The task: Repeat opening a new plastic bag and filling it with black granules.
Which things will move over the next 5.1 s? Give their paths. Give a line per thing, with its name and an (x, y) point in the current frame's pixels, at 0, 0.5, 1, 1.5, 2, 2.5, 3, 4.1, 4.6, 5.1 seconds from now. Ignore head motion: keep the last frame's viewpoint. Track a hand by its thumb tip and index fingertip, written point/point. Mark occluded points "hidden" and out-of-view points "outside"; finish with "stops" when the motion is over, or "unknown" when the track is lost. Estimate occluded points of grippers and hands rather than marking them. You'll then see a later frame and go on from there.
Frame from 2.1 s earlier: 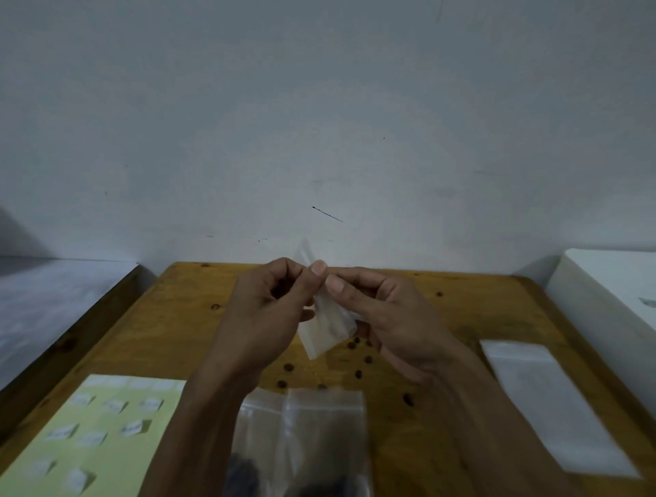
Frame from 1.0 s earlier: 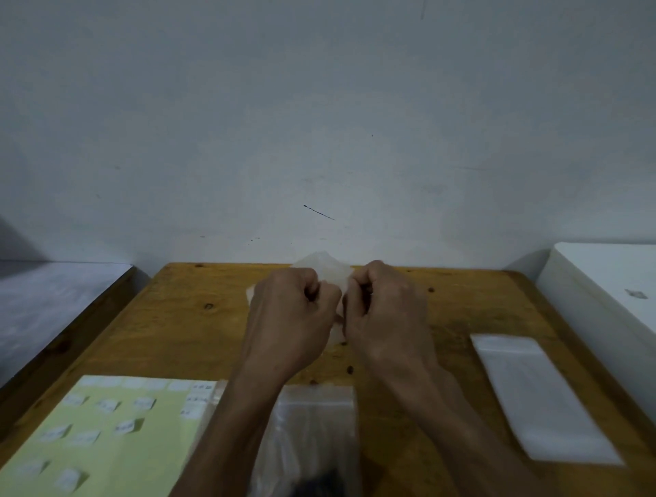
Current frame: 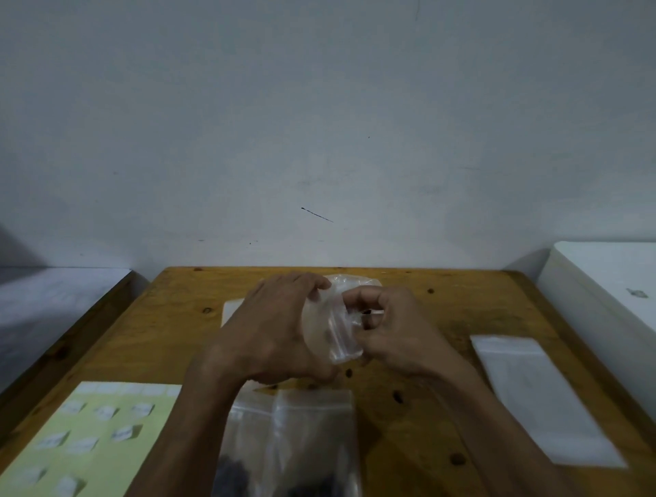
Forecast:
translucent zip bag: (313, 328) (300, 331) (296, 326) (303, 327) stops
metal spoon: hidden (364, 306) (364, 300) (368, 303) (383, 288) (380, 281) (362, 313) (363, 298) (360, 300) (385, 293)
left hand: (343, 377)/(339, 278) (318, 361)/(315, 289) (315, 354)/(305, 279) (321, 354)/(313, 285) (328, 347)/(309, 282) stops
right hand: (342, 339)/(329, 308) (382, 305)/(395, 293) (391, 289)/(383, 288) (391, 296)/(377, 304) (421, 277)/(411, 281) (405, 276)/(398, 273) (384, 303)/(376, 301) (394, 284)/(382, 293) (381, 294)/(371, 296) (419, 282)/(408, 287)

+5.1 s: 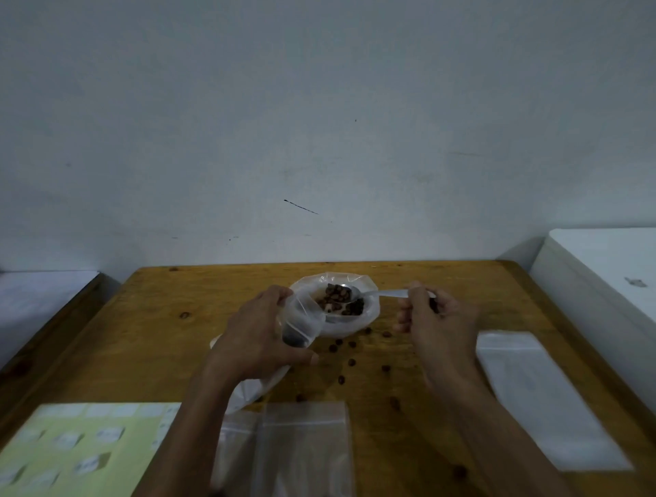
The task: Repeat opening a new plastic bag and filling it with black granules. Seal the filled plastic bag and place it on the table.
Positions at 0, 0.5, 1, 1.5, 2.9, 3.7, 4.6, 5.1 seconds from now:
translucent zip bag: (290, 333) (280, 330) (259, 311) (256, 334) (278, 360) outside (228, 470) (228, 470)
metal spoon: (377, 293) (366, 284) hidden hidden hidden (362, 318) stops
left hand: (320, 356)/(294, 288) (314, 345)/(283, 285) (309, 320)/(246, 254) (209, 269)/(218, 271) (280, 289)/(283, 288) (159, 418)/(145, 437) (252, 347)/(233, 329) (506, 348)/(484, 352)
right hand: (414, 281)/(403, 287) (397, 278)/(384, 276) (294, 295)/(303, 282) (312, 253)/(312, 262) (296, 289)/(293, 286) (227, 420)/(239, 427) (283, 372)/(295, 349) (524, 354)/(558, 343)

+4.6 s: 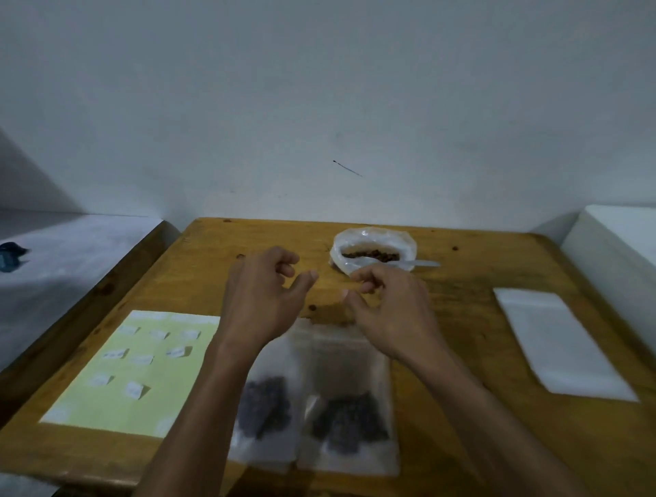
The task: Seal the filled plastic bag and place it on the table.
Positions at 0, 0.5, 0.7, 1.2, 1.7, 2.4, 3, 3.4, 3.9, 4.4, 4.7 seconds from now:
translucent zip bag: (561, 342) (561, 342) (560, 346) (581, 333) (432, 262) (367, 235) (381, 235) (359, 269) (353, 251) (339, 253) (343, 261)
left hand: (315, 265)/(297, 254) (532, 290)/(512, 292) (546, 332)/(517, 303) (554, 293)/(519, 274) (433, 215)/(402, 206) (359, 194)/(364, 218) (367, 216)/(353, 248) (361, 229)/(342, 248) (389, 288)/(367, 211) (363, 278)/(343, 220) (364, 288)/(346, 230)
right hand: (339, 288)/(347, 274) (548, 302)/(581, 298) (539, 326)/(577, 304) (587, 301)/(591, 298) (454, 229)/(459, 227) (375, 212)/(361, 210) (399, 213)/(396, 224) (389, 238)/(359, 228) (366, 255)/(361, 235) (396, 247)/(407, 237) (401, 260)/(408, 251)

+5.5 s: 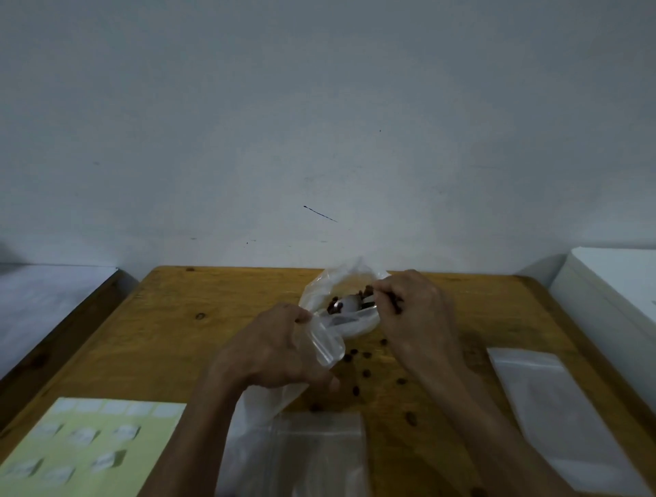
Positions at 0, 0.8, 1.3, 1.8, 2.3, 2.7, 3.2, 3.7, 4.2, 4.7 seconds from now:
translucent zip bag: (308, 354) (316, 364) (317, 358) (309, 356) stops
metal spoon: (359, 302) (381, 319) (394, 329) (394, 315) (398, 318) (395, 328) (393, 334) (386, 326) (388, 328) (384, 340)
rolled-down plastic bag of dark granules: (346, 300) (346, 328) (368, 330) stops
left hand: (337, 382)/(311, 306) (345, 401)/(319, 319) (344, 393)/(320, 314) (345, 376)/(316, 311) (347, 385)/(316, 311) (345, 385)/(319, 309) (343, 388)/(319, 310) (341, 379)/(316, 313) (345, 386)/(319, 311) (342, 386)/(321, 310)
right hand: (382, 290)/(376, 285) (388, 320)/(385, 309) (425, 319)/(423, 313) (426, 295)/(419, 292) (412, 324)/(409, 309) (416, 326)/(407, 320) (421, 325)/(411, 328) (418, 308)/(407, 317) (400, 331)/(395, 317) (403, 329)/(394, 338)

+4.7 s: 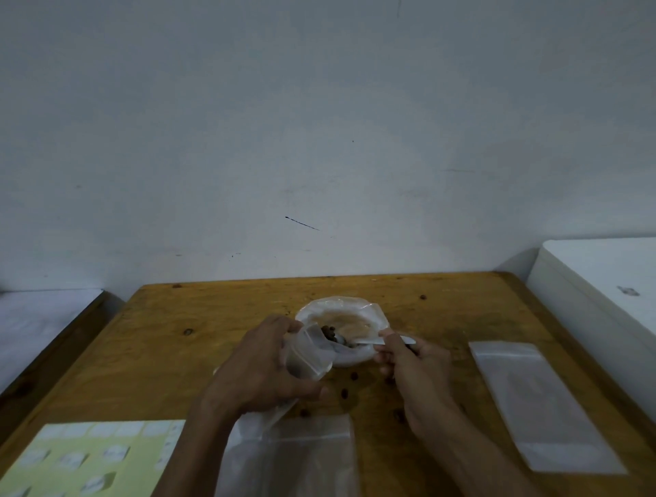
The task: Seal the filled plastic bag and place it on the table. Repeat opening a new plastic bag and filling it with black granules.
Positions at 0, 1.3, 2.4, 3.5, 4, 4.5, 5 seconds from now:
translucent zip bag: (297, 364) (291, 362) (284, 326) (308, 470) outside (309, 468) (309, 468)
translucent zip bag: (543, 407) (543, 407) (543, 407) (543, 407) (543, 407) (543, 407) (530, 410)
left hand: (327, 389)/(305, 317) (325, 389)/(296, 316) (233, 281)/(246, 282) (267, 370)/(273, 385) (290, 427)/(269, 429) (358, 354)/(345, 345) (503, 369)/(474, 355)
right hand: (385, 329)/(377, 339) (394, 323)/(390, 317) (342, 261)/(334, 265) (340, 366)/(343, 382) (334, 431)/(346, 443) (406, 366)/(410, 353) (510, 360)/(553, 357)

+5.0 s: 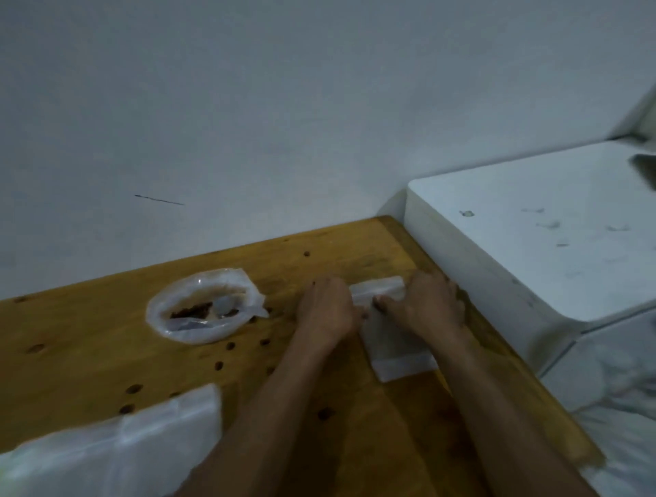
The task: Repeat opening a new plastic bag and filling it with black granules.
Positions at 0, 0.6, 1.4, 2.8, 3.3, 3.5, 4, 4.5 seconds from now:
translucent zip bag: (394, 333) (398, 306) (40, 350) (100, 360) (85, 348) (74, 341) (134, 339) (144, 337)
metal spoon: (238, 308) (238, 308) hidden hidden hidden hidden (221, 306) (206, 294)
rolled-down plastic bag of dark granules: (203, 306) (203, 306) (203, 306) (203, 306) (203, 306) (203, 306) (203, 306) (184, 299)
left hand: (368, 304)/(345, 297) (358, 259)/(349, 248) (14, 264)/(64, 297) (105, 299)/(76, 337) (133, 392)/(123, 294) (132, 373)/(110, 297) (171, 375)/(151, 300) (177, 370)/(152, 298)
right hand: (372, 294)/(412, 283) (391, 251)/(394, 254) (28, 290)/(45, 298) (158, 306)/(129, 300) (112, 352)/(93, 295) (122, 313)/(123, 304) (238, 298)/(251, 285) (211, 274)/(211, 259)

